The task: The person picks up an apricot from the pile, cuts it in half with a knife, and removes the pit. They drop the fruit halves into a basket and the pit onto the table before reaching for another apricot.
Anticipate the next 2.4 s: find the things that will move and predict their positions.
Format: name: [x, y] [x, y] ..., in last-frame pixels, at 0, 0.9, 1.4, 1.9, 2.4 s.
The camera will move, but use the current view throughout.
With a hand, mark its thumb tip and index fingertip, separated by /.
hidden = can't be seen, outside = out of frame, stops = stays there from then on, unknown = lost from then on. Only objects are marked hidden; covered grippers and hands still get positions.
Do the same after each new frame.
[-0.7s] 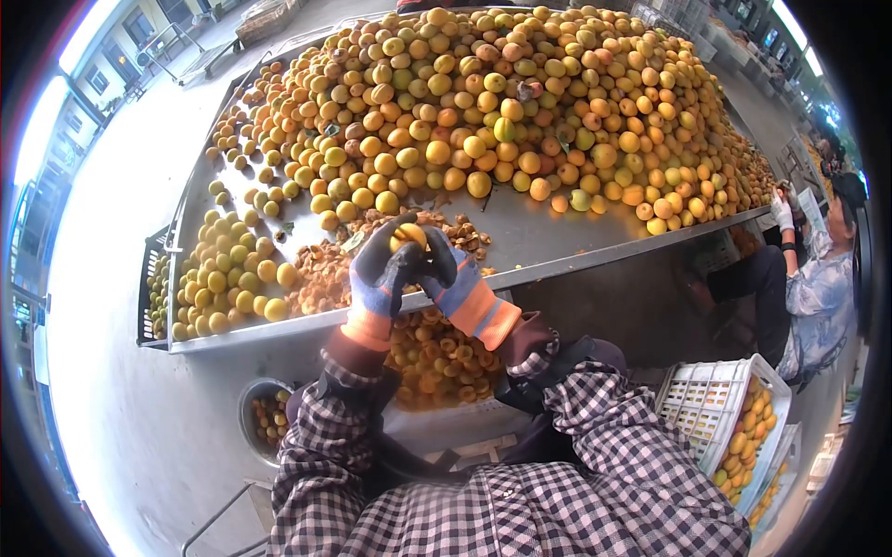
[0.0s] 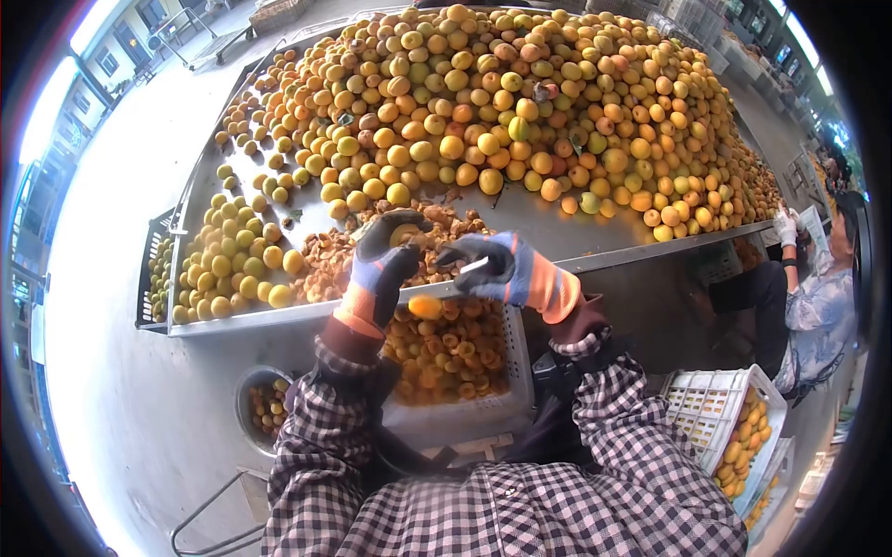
curved knife: [474, 265] [542, 173] [554, 156] [544, 156] [530, 174]
apricot half: [406, 237] [455, 261] [461, 249] [463, 247] hidden
left hand: [416, 245]/[417, 217] [467, 271]/[472, 249] [471, 259]/[477, 241] [473, 255]/[478, 238] [473, 258]/[476, 230]
right hand: [459, 278]/[441, 255] [520, 176]/[497, 177] [522, 157]/[504, 155] [526, 154]/[501, 158] [514, 166]/[501, 175]

